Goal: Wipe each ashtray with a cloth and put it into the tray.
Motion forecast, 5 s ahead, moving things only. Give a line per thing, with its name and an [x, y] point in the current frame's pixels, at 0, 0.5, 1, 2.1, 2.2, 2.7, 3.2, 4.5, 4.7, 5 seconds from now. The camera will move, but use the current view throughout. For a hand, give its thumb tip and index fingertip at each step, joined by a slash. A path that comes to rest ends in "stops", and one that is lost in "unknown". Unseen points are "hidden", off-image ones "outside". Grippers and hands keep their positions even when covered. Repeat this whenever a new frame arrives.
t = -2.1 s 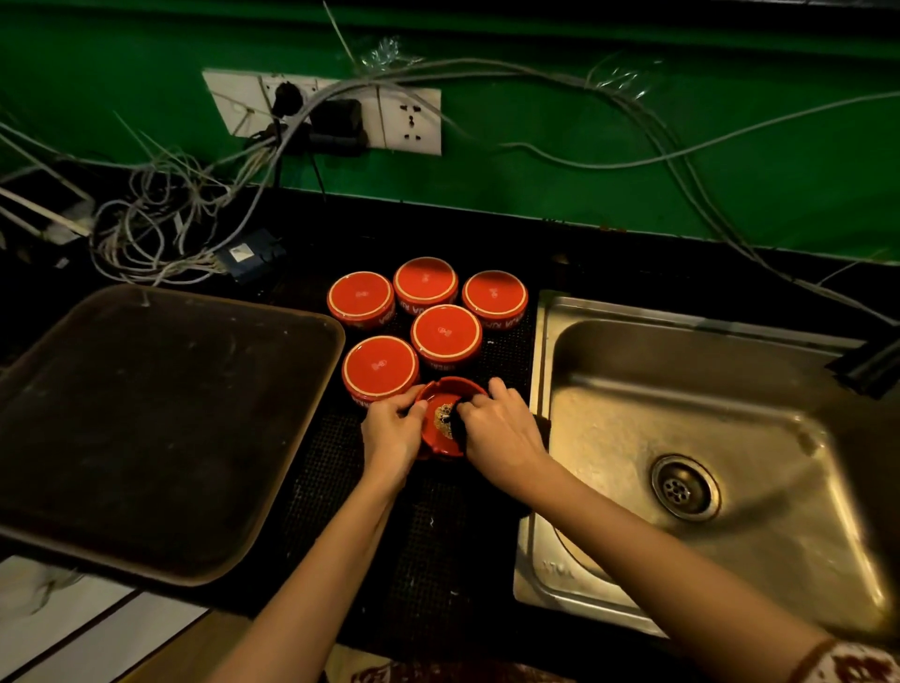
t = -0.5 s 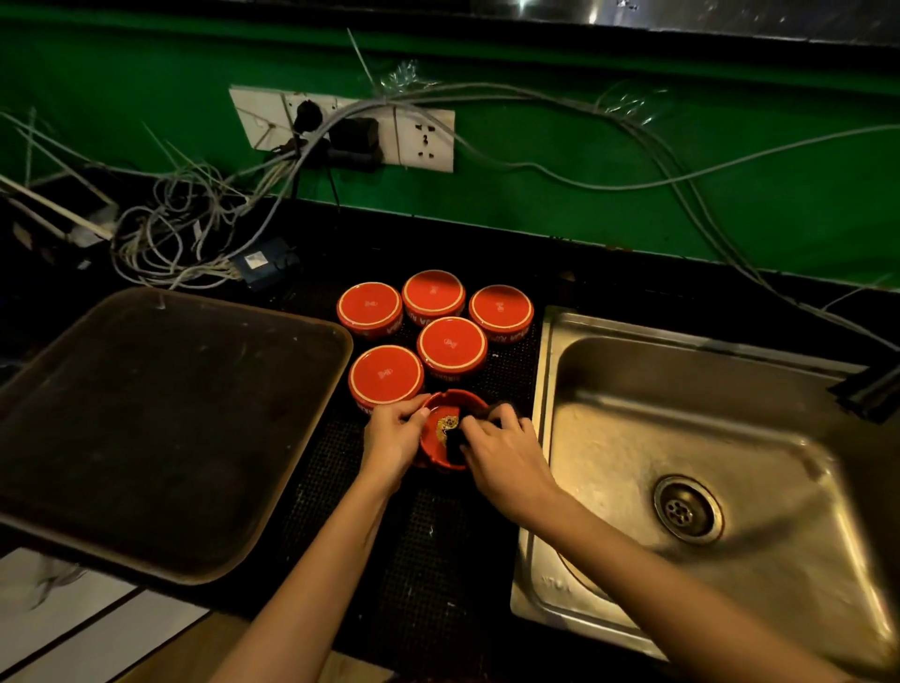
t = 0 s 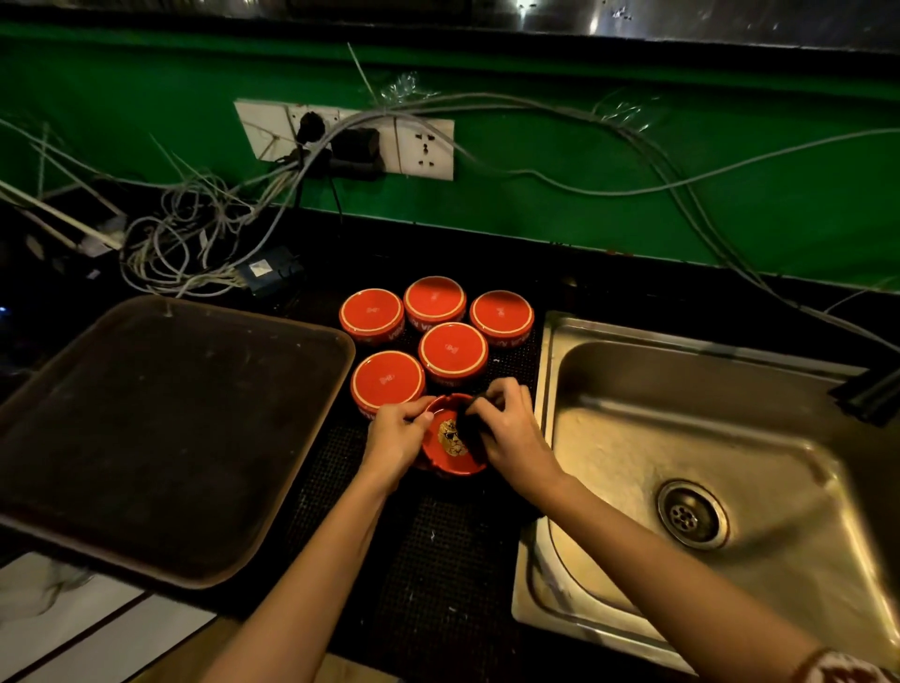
red ceramic ashtray: [457, 434] [461, 441] [456, 450] [445, 409] [445, 407] [429, 416] [367, 437] [148, 347] [156, 347] [145, 342]
dark cloth with green marks: [474, 431] [473, 423] [458, 427] [487, 414] [491, 417] [472, 463] stops
left hand: [432, 415]/[444, 398] [443, 434]/[434, 410] [436, 447]/[434, 447] [432, 415]/[424, 401] [426, 410]/[420, 395] [399, 416]/[400, 405] [332, 442]/[334, 432] [108, 350]/[116, 348] [113, 349]/[119, 349] [118, 340]/[109, 328]
right hand: [477, 427]/[473, 410] [489, 433]/[485, 411] [482, 430]/[469, 404] [473, 420]/[481, 418] [475, 429]/[480, 422] [479, 415]/[470, 376] [423, 470]/[440, 405] [171, 326]/[172, 327] [181, 325]/[176, 334] [186, 334]/[191, 325]

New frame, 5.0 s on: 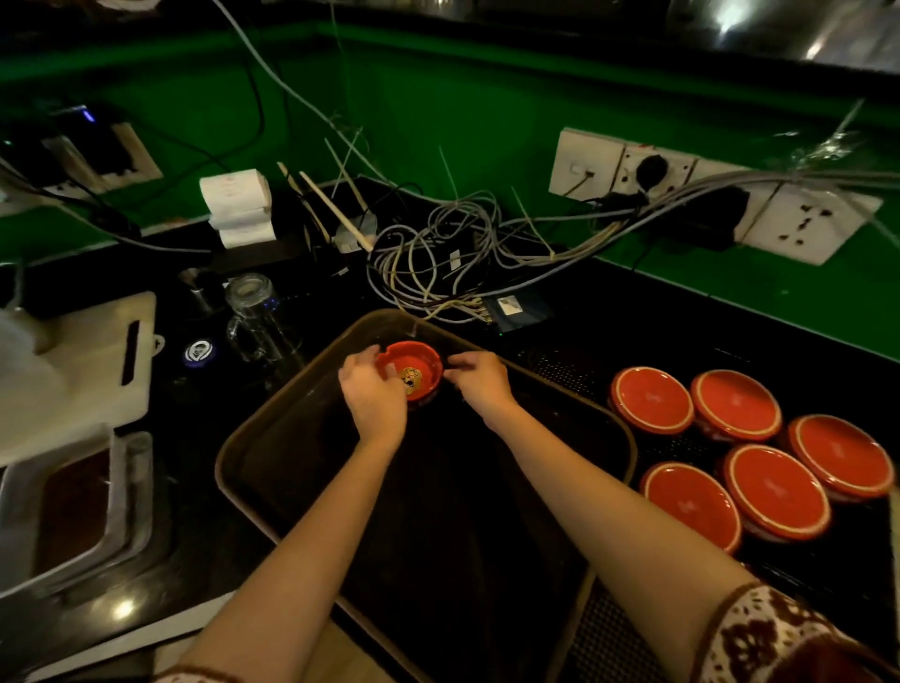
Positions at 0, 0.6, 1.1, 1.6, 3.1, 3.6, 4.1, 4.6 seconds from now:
red ceramic ashtray: [690, 507] [690, 507] [695, 513] [681, 561] [721, 572] [707, 572] [716, 579] [731, 554]
dark cloth with green marks: [803, 668] [803, 668] [764, 650] [756, 598] [752, 594] [718, 563] [750, 586] [731, 596]
left hand: [394, 368]/[384, 350] [690, 486]/[690, 457] [722, 532]/[676, 444] [681, 561]/[648, 520] [701, 559]/[690, 542] [681, 570]/[686, 541] [690, 576]/[684, 542] [703, 529]/[703, 519]
right hand: [450, 374]/[451, 362] [752, 524]/[743, 506] [781, 646]/[779, 620] [769, 580]/[788, 549] [766, 628]/[754, 564] [725, 583]/[715, 525] [761, 599]/[757, 546] [744, 618]/[734, 555]

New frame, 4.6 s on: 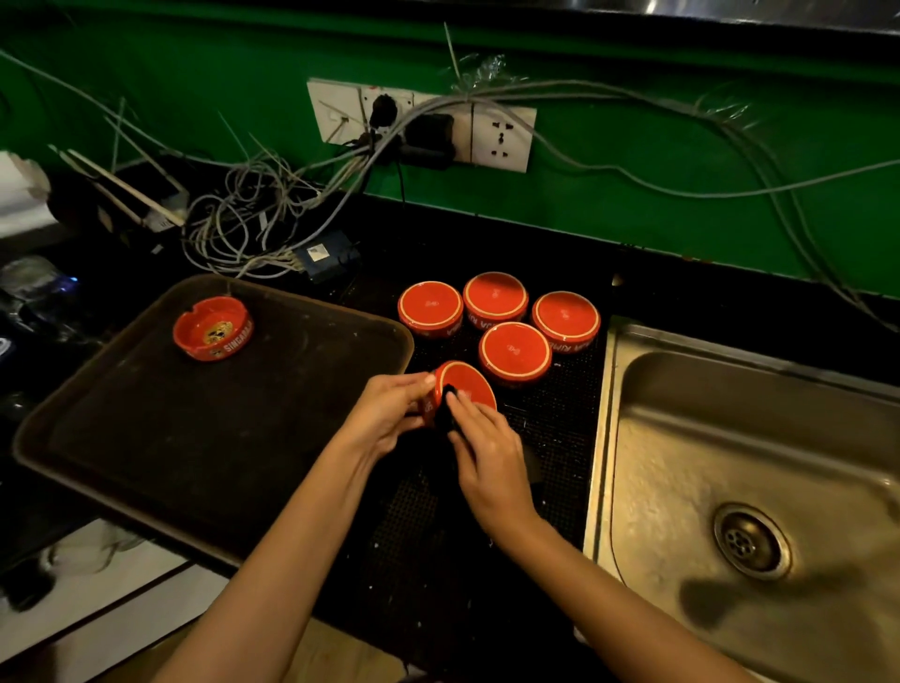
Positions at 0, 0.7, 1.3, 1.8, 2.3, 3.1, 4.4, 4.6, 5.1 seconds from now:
red ceramic ashtray: [461, 399] [458, 406] [471, 415] [462, 421] [447, 430] [462, 411] [447, 416] [438, 418] [425, 420]
dark cloth with green marks: [456, 425] [482, 398] [509, 411] [508, 430] [498, 450] [497, 424] [469, 414] [462, 412] [449, 412]
left hand: [434, 384]/[442, 378] [441, 399]/[456, 380] [455, 415]/[468, 393] [439, 429]/[451, 405] [455, 437]/[463, 393] [468, 427]/[450, 394] [445, 422]/[445, 383] [434, 419]/[433, 384] [425, 428]/[417, 391]
right hand: [453, 434]/[449, 393] [487, 372]/[479, 347] [507, 374]/[491, 361] [498, 386]/[487, 375] [480, 422]/[469, 410] [509, 384]/[504, 375] [478, 423]/[453, 374] [472, 421]/[459, 374] [458, 420]/[448, 373]

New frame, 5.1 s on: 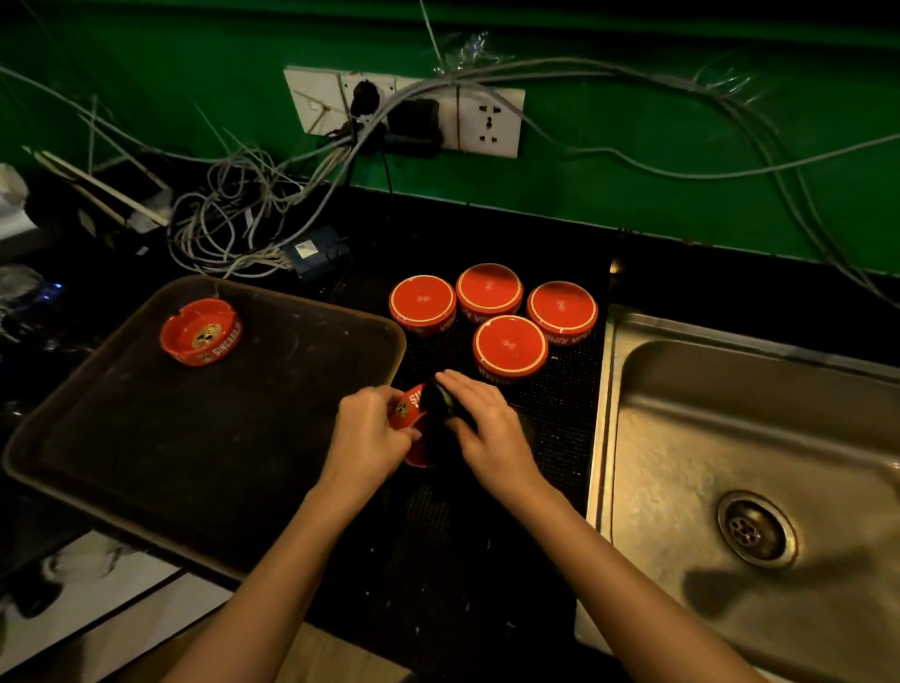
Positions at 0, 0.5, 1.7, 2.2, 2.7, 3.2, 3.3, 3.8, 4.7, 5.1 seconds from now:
red ceramic ashtray: [418, 423] [444, 418] [429, 431] [423, 422] [427, 419] [424, 421] [423, 426] [426, 436] [439, 405] [436, 410]
dark cloth with green marks: [442, 414] [482, 417] [457, 429] [439, 420] [452, 420] [447, 426] [446, 430] [461, 455] [440, 441] [448, 434]
left hand: [418, 431]/[409, 392] [448, 446]/[426, 409] [412, 435]/[398, 426] [421, 420]/[396, 416] [417, 412]/[398, 419] [412, 420]/[395, 426] [410, 429]/[394, 433] [407, 450]/[405, 457] [419, 417]/[419, 424] [416, 417]/[415, 423]
right hand: [452, 421]/[440, 373] [479, 406]/[461, 363] [458, 426]/[461, 385] [435, 423]/[428, 375] [448, 414]/[449, 375] [449, 419]/[447, 387] [448, 410]/[441, 383] [469, 427]/[460, 413] [447, 458]/[440, 417] [450, 433]/[441, 392]

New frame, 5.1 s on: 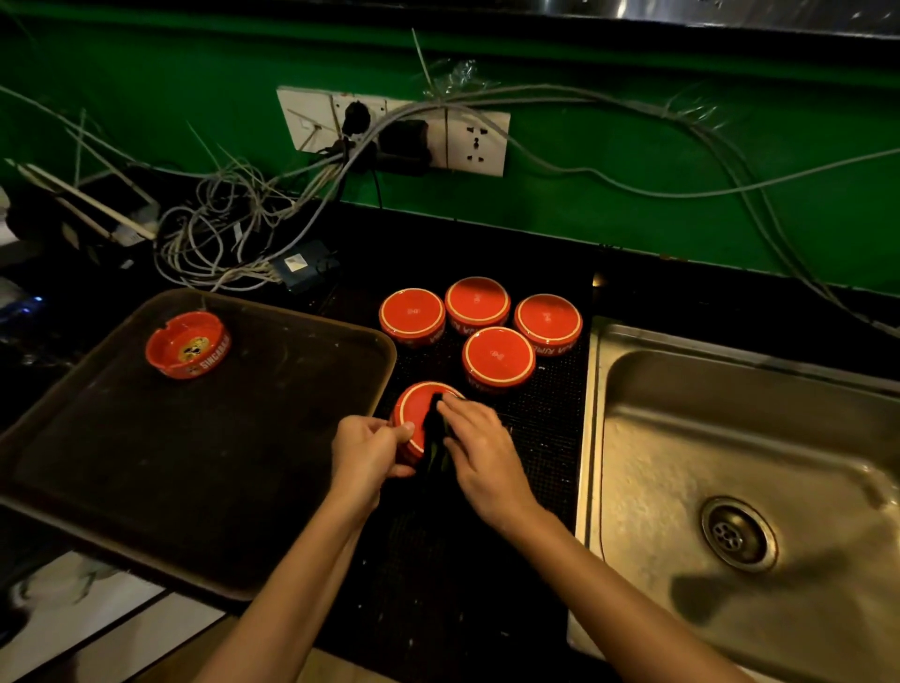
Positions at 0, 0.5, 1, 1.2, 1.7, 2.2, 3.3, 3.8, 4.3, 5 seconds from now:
red ceramic ashtray: [427, 420] [426, 411] [446, 430] [443, 437] [441, 438] [441, 437] [440, 438] [445, 440] [454, 447] [453, 450]
dark cloth with green marks: [440, 442] [472, 457] [501, 444] [495, 445] [476, 423] [446, 440] [447, 455] [441, 466] [464, 467] [467, 469]
left hand: [408, 427]/[407, 433] [404, 413]/[391, 397] [420, 474]/[435, 440] [413, 484]/[422, 454] [418, 448]/[402, 414] [411, 450]/[410, 428] [417, 441]/[426, 439] [410, 446]/[417, 446] [414, 447]/[419, 458] [418, 456]/[424, 457]
right hand: [442, 442]/[433, 401] [491, 424]/[492, 411] [479, 422]/[485, 420] [475, 440]/[484, 415] [474, 420]/[468, 398] [454, 461]/[452, 431] [452, 453]/[427, 452] [433, 482]/[428, 457] [478, 493]/[456, 464] [479, 490]/[461, 470]

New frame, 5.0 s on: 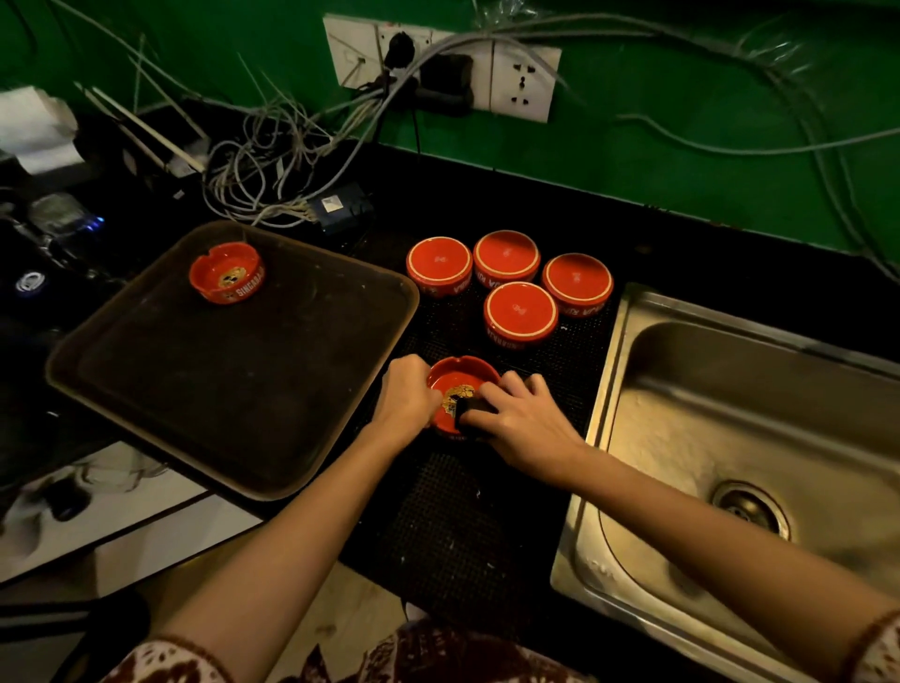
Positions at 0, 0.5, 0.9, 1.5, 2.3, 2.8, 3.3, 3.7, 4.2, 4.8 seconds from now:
dark cloth with green marks: [474, 414] [462, 410] [481, 407] [480, 407] [484, 401] [478, 410] [472, 410] [469, 396] [479, 397] [471, 393]
left hand: [429, 397]/[434, 399] [435, 393]/[433, 394] [433, 389]/[440, 381] [431, 392]/[440, 397] [444, 384]/[438, 363] [434, 388]/[444, 372] [447, 402]/[446, 375] [445, 393]/[428, 369] [443, 396]/[451, 393] [439, 398]/[454, 398]
right hand: [483, 435]/[468, 414] [459, 446]/[454, 420] [498, 427]/[478, 412] [488, 428]/[472, 415] [492, 429]/[479, 411] [486, 435]/[471, 416] [478, 442]/[463, 421] [482, 388]/[462, 359] [476, 387]/[466, 377] [466, 388]/[455, 377]

